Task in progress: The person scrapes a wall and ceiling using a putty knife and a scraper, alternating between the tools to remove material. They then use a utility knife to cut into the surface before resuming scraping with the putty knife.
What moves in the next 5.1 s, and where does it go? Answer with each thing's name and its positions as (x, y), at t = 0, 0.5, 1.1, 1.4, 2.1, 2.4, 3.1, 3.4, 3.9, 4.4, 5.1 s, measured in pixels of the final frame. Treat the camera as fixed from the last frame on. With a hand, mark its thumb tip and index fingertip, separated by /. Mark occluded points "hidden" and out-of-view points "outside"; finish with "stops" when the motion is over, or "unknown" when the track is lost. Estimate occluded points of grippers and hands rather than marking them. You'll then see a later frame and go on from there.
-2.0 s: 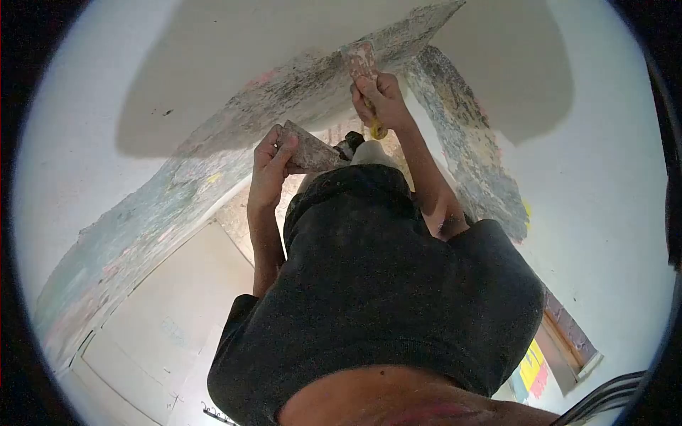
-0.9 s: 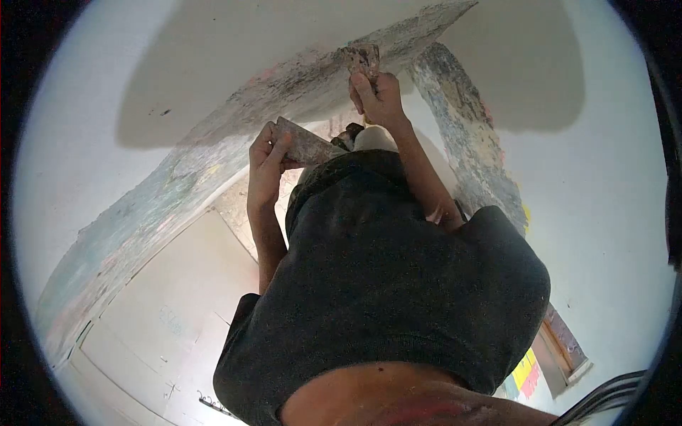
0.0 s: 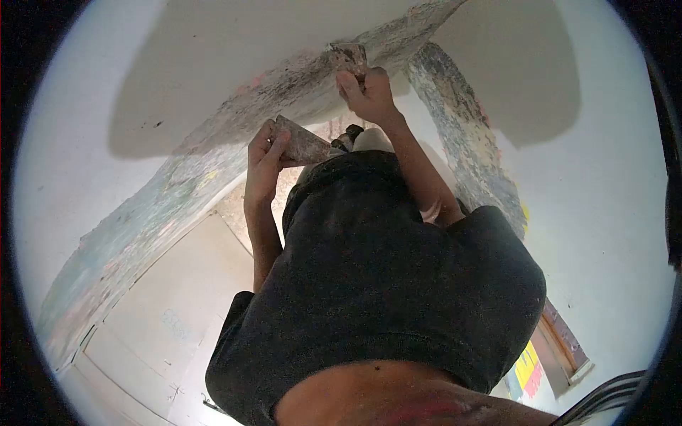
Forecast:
yellow-handled putty knife: (353, 70) (348, 72) (356, 80) (355, 76) (345, 74) (339, 82) (339, 79) (346, 71) (342, 71) (353, 78) (350, 74)
wide metal scraper: (302, 144) (311, 141) (304, 150) (299, 161) (295, 157) (292, 155) (288, 154) (289, 156) (290, 151) (278, 156) (285, 169)
left hand: (284, 128)/(289, 129) (296, 126)/(300, 125) (288, 138)/(291, 131) (284, 150)/(288, 148) (278, 145)/(283, 145) (277, 142)/(281, 137) (274, 141)/(278, 138) (270, 142)/(274, 143) (272, 138)/(276, 138) (261, 144)/(265, 144) (266, 160)/(271, 160)
right hand: (336, 74)/(342, 89) (335, 84)/(335, 101) (342, 87)/(346, 102) (341, 80)/(345, 93) (329, 80)/(331, 98) (326, 84)/(323, 107) (323, 81)/(320, 101) (331, 77)/(331, 97) (328, 77)/(332, 100) (341, 83)/(350, 102) (340, 80)/(345, 103)

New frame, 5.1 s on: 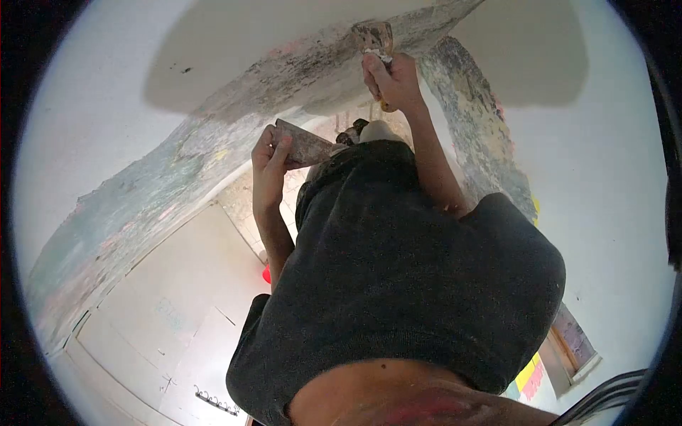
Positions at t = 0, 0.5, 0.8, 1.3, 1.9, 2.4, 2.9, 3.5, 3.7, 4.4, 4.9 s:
wide metal scraper: (304, 145) (307, 147) (310, 146) (309, 143) (309, 141) (305, 142) (290, 144) (299, 146) stops
right hand: (367, 59)/(370, 82) (365, 58)/(369, 82) (361, 51)/(365, 76) (363, 58)/(366, 85) (358, 55)/(362, 75) (352, 54)/(357, 79) (361, 51)/(362, 74) (371, 54)/(376, 72) (372, 53)/(378, 66) (369, 53)/(374, 73) (362, 53)/(368, 72)

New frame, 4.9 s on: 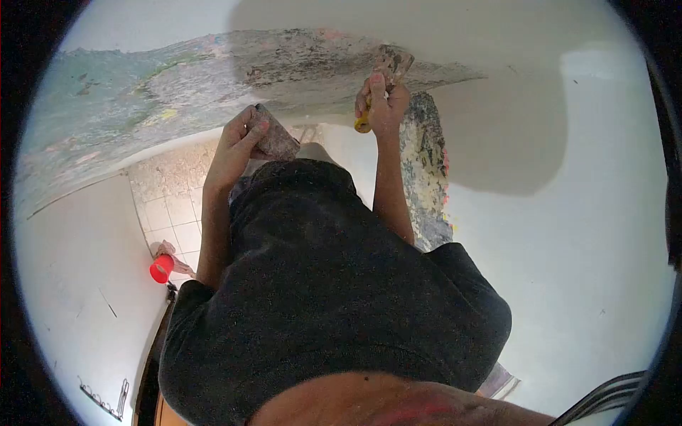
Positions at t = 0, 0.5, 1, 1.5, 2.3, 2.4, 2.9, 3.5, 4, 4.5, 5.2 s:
yellow-handled putty knife: (387, 78) (387, 76) (375, 113) (389, 124) (388, 112) (382, 107) (383, 89) (393, 81) (387, 86) (392, 86) (390, 91)
wide metal scraper: (273, 135) (259, 136) (286, 116) (350, 73) (369, 76) (378, 57) (264, 103) (279, 117) (287, 126) (299, 127) (316, 122)
left hand: (266, 120)/(271, 120) (249, 122)/(253, 123) (284, 95)/(289, 93) (333, 61)/(332, 49) (365, 91)/(352, 89) (369, 82)/(353, 78) (256, 99)/(246, 104) (270, 106)/(260, 115) (280, 118)/(274, 123) (292, 119)/(286, 125) (308, 114)/(302, 120)
right hand: (376, 75)/(368, 93) (371, 76)/(365, 92) (369, 113)/(368, 120) (386, 129)/(384, 127) (385, 111)/(379, 106) (381, 109)/(374, 102) (382, 89)/(367, 93) (391, 78)/(375, 88) (382, 86)/(369, 95) stops

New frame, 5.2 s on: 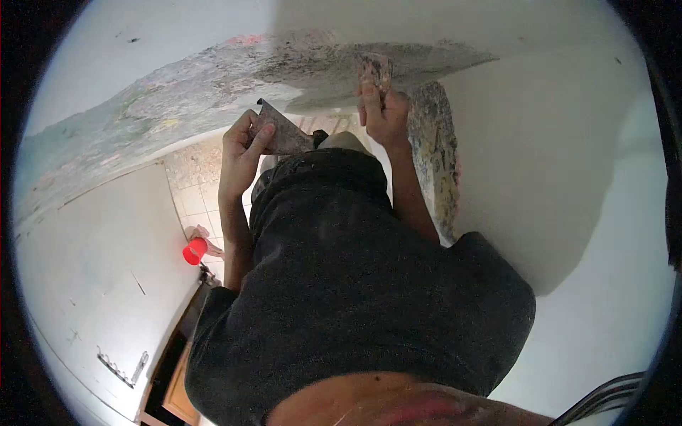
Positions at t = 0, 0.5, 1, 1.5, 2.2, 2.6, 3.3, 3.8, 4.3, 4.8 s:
yellow-handled putty knife: (374, 84) (371, 76) (367, 70) (367, 74) (354, 72) (355, 72) (375, 75) (382, 76) (373, 77) (368, 80)
wide metal scraper: (280, 131) (277, 125) (266, 124) (278, 119) (288, 122) stops
left hand: (269, 123)/(265, 130) (268, 116)/(265, 124) (253, 114)/(250, 125) (267, 112)/(266, 118) (276, 114)/(274, 122) (270, 115)/(268, 123) (270, 109)/(267, 117) (270, 106)/(268, 115) (272, 104)/(269, 114) (270, 111)/(269, 120)
right hand: (365, 82)/(357, 91) (358, 78)/(349, 84) (353, 73)/(349, 92) (355, 79)/(347, 95) (346, 73)/(341, 92) (345, 74)/(340, 95) (367, 72)/(360, 95) (374, 76)/(366, 101) (363, 78)/(357, 95) (360, 81)/(354, 96)

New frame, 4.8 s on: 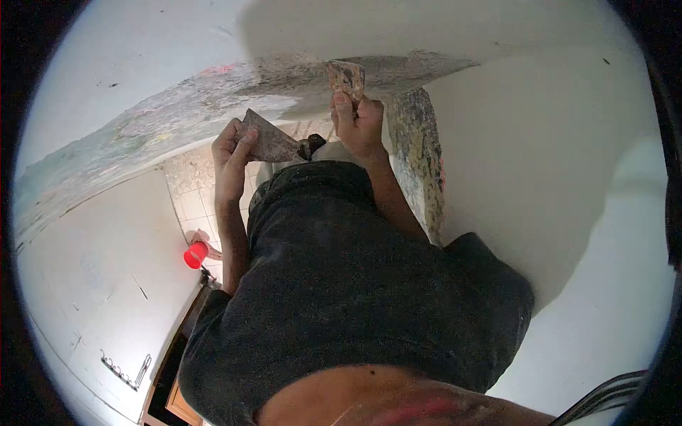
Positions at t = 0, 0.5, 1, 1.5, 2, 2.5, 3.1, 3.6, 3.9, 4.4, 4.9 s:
yellow-handled putty knife: (346, 94) (342, 84) (346, 84) (338, 93) (337, 93) (344, 90) (329, 87) (327, 84) (324, 85) (328, 85) (321, 85)
left hand: (252, 131)/(252, 139) (250, 127)/(250, 135) (239, 128)/(239, 134) (243, 125)/(242, 133) (243, 128)/(240, 136) (247, 127)/(244, 138) (251, 126)/(248, 134) (254, 128)/(250, 137) stops
right hand: (337, 96)/(333, 110) (328, 87)/(324, 98) (334, 86)/(331, 102) (328, 97)/(326, 108) (325, 96)/(322, 111) (330, 90)/(328, 107) (316, 91)/(316, 104) (315, 89)/(312, 104) (311, 89)/(308, 105) (314, 88)/(312, 97) (303, 97)/(301, 106)

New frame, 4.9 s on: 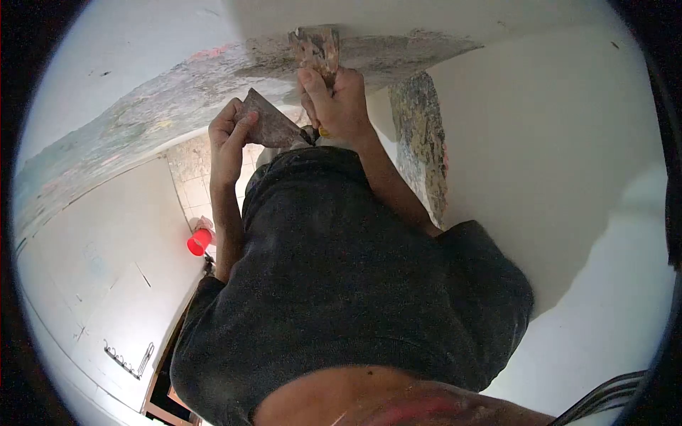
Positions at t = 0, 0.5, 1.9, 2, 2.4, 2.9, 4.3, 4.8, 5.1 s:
yellow-handled putty knife: (319, 66) (287, 88) (315, 121) (325, 112) (334, 82) (335, 72) (323, 71) (331, 67) (343, 67)
wide metal scraper: (269, 122) (263, 129) (236, 91) (237, 93) (238, 106) (237, 107) (235, 117) (235, 117) (226, 113)
left hand: (252, 113)/(249, 122) (247, 123)/(249, 127) (220, 93)/(226, 81) (222, 92)/(227, 81) (224, 101)/(225, 104) (224, 101)/(225, 104) (223, 113)/(225, 117) (225, 111)/(224, 117) (213, 108)/(211, 114)
right hand: (300, 78)/(299, 88) (281, 102)/(294, 109) (315, 130)/(313, 135) (321, 120)/(317, 130) (327, 82)/(321, 94) (325, 71)/(319, 87) (314, 74)/(304, 92) (321, 68)/(313, 92) (331, 66)/(326, 93)

